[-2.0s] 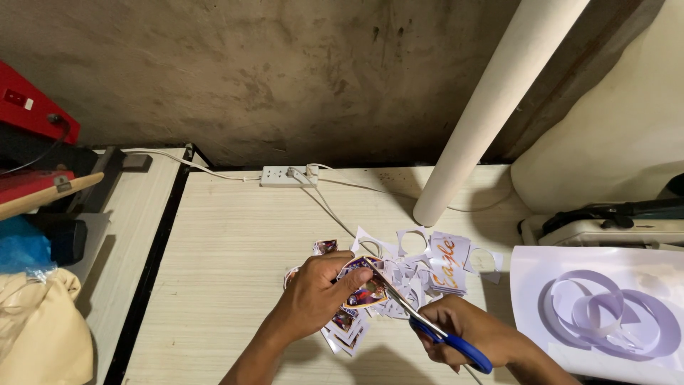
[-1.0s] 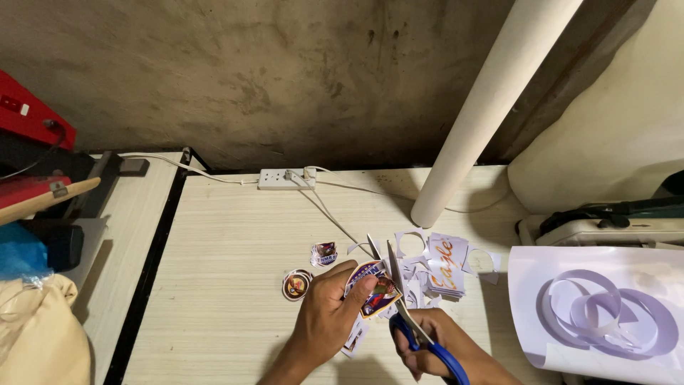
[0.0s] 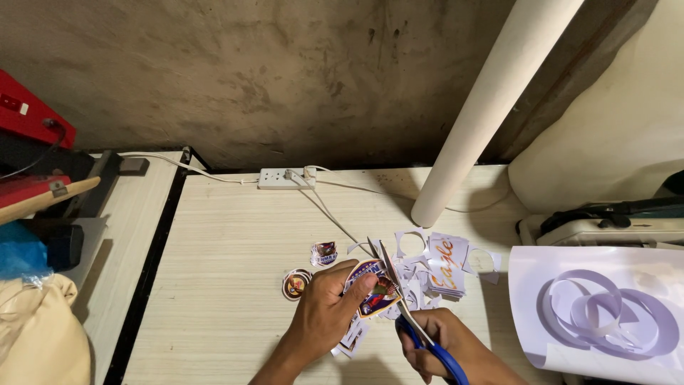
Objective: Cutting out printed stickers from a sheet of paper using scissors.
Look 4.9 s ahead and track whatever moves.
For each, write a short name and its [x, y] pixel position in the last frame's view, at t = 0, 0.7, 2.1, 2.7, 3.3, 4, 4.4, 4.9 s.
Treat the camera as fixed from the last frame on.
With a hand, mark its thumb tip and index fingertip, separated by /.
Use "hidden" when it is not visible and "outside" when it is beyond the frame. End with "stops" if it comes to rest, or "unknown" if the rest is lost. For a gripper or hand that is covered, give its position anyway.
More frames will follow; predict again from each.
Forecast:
shield-shaped NMR sticker: [373, 290] [381, 302] [386, 309] [379, 311] [374, 285] [371, 288] [367, 293] [363, 299]
left hand: [374, 275]/[380, 285] [375, 276]/[366, 294] [373, 283]/[360, 303] [374, 280]/[359, 298] [378, 292]/[387, 279] [370, 281]/[381, 284] [368, 284]/[372, 303] [365, 290]/[361, 315]
right hand: [409, 357]/[416, 353] [401, 360]/[405, 353] [398, 359]/[402, 354] [411, 362]/[417, 357] [397, 348]/[401, 347] [393, 348]/[395, 340] [410, 358]/[412, 348] [431, 368]/[434, 353]

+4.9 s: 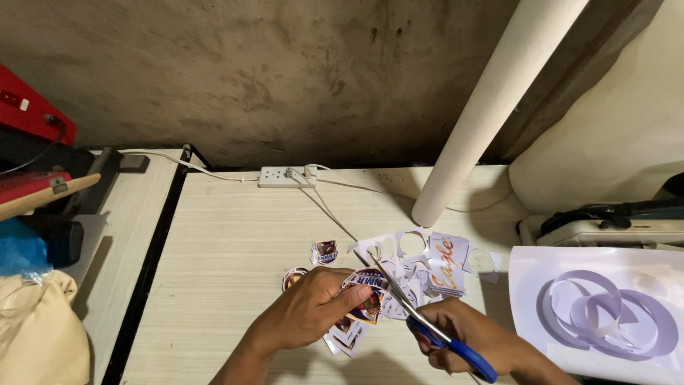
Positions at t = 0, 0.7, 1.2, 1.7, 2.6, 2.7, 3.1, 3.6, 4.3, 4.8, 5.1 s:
blue-handled scissors: [416, 317] [414, 314] [407, 312] [409, 314] [428, 280] [435, 277] [427, 277] [404, 295] [396, 284] stops
shield-shaped NMR sticker: [364, 296] [371, 296] [380, 295] [384, 295] [390, 270] [391, 278] [385, 297] [358, 323] [353, 298] [358, 290] [353, 289]
left hand: [367, 287]/[363, 312] [376, 290]/[376, 310] [378, 290]/[390, 297] [381, 289]/[393, 298] [389, 267]/[402, 277] [391, 275]/[401, 282] [371, 292]/[376, 299] [357, 302]/[358, 310] [337, 281]/[349, 284] [350, 290]/[359, 292] [343, 291]/[350, 295]
right hand: [432, 365]/[434, 351] [422, 366]/[422, 350] [410, 362]/[408, 350] [406, 359]/[405, 349] [414, 302]/[409, 300] [417, 291]/[411, 285] [399, 292]/[403, 285] [377, 319]/[382, 306] [374, 300]/[379, 293] [375, 297]/[378, 293] [374, 304]/[379, 298]

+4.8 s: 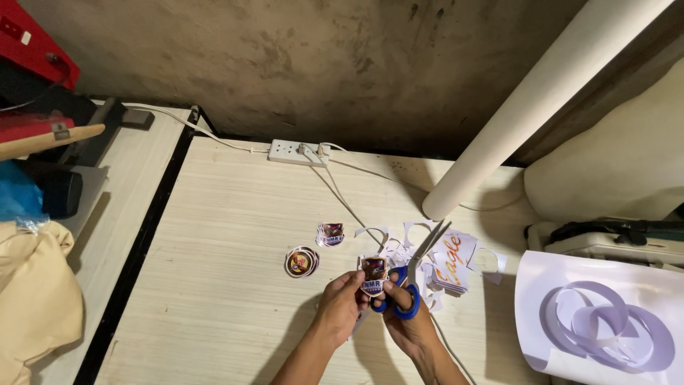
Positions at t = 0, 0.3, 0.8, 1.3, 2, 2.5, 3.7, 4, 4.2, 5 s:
blue-handled scissors: [411, 272] [411, 274] [405, 301] [404, 302] [412, 301] [421, 286] [414, 298] [397, 317] stops
shield-shaped NMR sticker: [373, 275] [366, 273] [331, 237] [336, 234] stops
NMR sticker on white square paper: hidden hidden [343, 297] [343, 297] [340, 291] [372, 315] [359, 278] [360, 270] [363, 271] [369, 275]
left hand: [362, 274]/[370, 277] [353, 274]/[359, 279] [319, 238]/[321, 237] [332, 267]/[328, 267] [332, 289]/[322, 294] [360, 318]/[359, 325] [373, 287]/[378, 284] [375, 277]/[377, 279] [378, 277]/[380, 284] [382, 273]/[385, 277]
right hand: [388, 284]/[391, 280] [386, 290]/[391, 285] [387, 324]/[391, 321] [390, 323]/[400, 321] [396, 319]/[402, 321] [392, 305]/[397, 304] [390, 322]/[395, 316] [382, 356]/[385, 342] [385, 348]/[388, 336] [385, 349]/[387, 338]

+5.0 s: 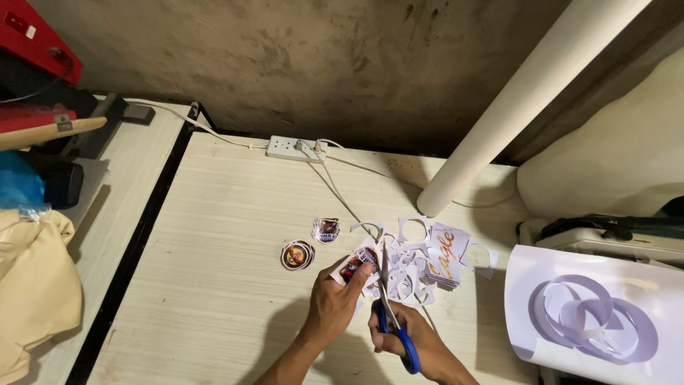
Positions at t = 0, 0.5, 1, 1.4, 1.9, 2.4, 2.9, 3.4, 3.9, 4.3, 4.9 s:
blue-handled scissors: [386, 305] [388, 307] [392, 311] [392, 310] [391, 312] [392, 311] [393, 315] [396, 311] [398, 309] [401, 310] [409, 311]
NMR sticker on white square paper: [357, 266] [358, 267] [358, 268] [359, 268] [361, 273] [361, 273] [361, 277] stops
left hand: [368, 265]/[372, 269] [371, 266]/[373, 276] [371, 268]/[376, 274] [372, 269]/[377, 270] [374, 273]/[378, 278] [373, 272]/[377, 280] [364, 269]/[374, 284] [368, 268]/[372, 291] stops
right hand: [371, 338]/[373, 328] [379, 341]/[381, 333] [386, 344]/[390, 338] [384, 344]/[384, 337] [384, 348]/[383, 338] [383, 343]/[386, 341] [383, 347]/[384, 341] [386, 343]/[388, 337] [390, 342]/[388, 331] [394, 345]/[397, 337] [413, 351]/[413, 341]

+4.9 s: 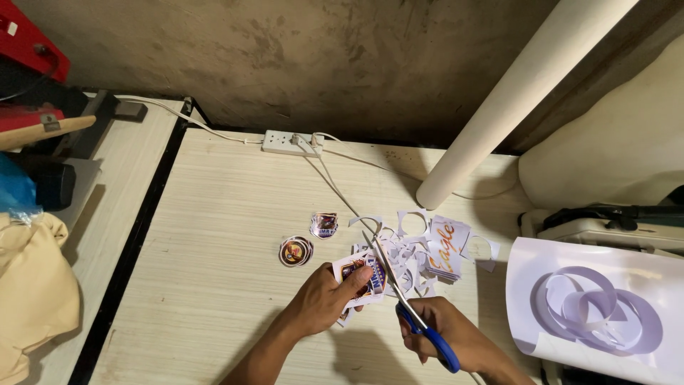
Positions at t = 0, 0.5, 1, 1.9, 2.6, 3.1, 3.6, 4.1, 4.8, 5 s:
blue-handled scissors: [407, 307] [411, 307] [415, 305] [392, 299] [391, 306] [400, 308] [401, 310] [402, 309] [403, 309] [407, 311]
NMR sticker on white square paper: [359, 278] [359, 280] [358, 281] [355, 252] [362, 271] [361, 269] [365, 269] stops
left hand: [369, 267]/[369, 287] [370, 268]/[366, 291] [370, 269]/[363, 292] [372, 284]/[372, 280] [368, 273]/[375, 267] [368, 271]/[374, 276] [374, 271]/[375, 285] [374, 273]/[384, 273] [374, 272]/[382, 275] [374, 273]/[378, 283]
right hand: [412, 347]/[411, 337] [415, 342]/[417, 336] [425, 344]/[426, 337] [384, 332]/[387, 329] [377, 337]/[379, 327] [394, 347]/[399, 336] [395, 346]/[398, 339] [389, 341]/[384, 328] [392, 343]/[396, 337] [401, 344]/[405, 338]

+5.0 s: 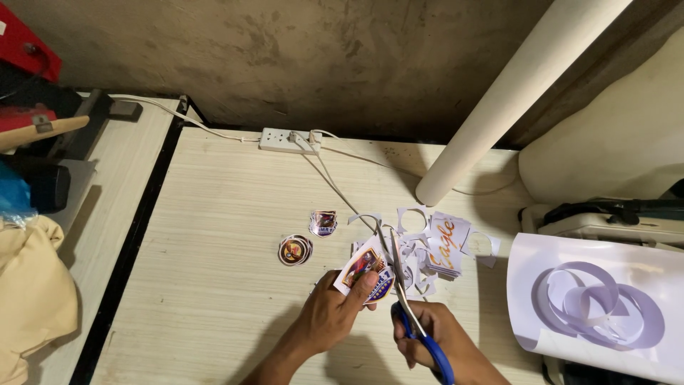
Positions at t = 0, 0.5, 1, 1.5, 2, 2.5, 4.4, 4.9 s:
blue-handled scissors: [407, 310] [418, 310] [424, 311] [405, 289] [396, 295] [399, 299] [400, 313] [405, 312]
NMR sticker on white square paper: [366, 272] [363, 273] [364, 274] [378, 233] [376, 246] [378, 246] [398, 262] [392, 256]
left hand: [372, 273]/[377, 283] [373, 276]/[363, 296] [372, 275]/[365, 294] [380, 265]/[384, 259] [368, 262]/[371, 286] [368, 261]/[369, 289] [374, 257]/[364, 278] [377, 269]/[369, 290]
right hand: [401, 344]/[405, 338] [426, 356]/[431, 342] [441, 358]/[439, 343] [398, 327]/[401, 320] [382, 330]/[381, 319] [393, 337]/[395, 328] [408, 361]/[409, 352] [412, 360]/[413, 353]

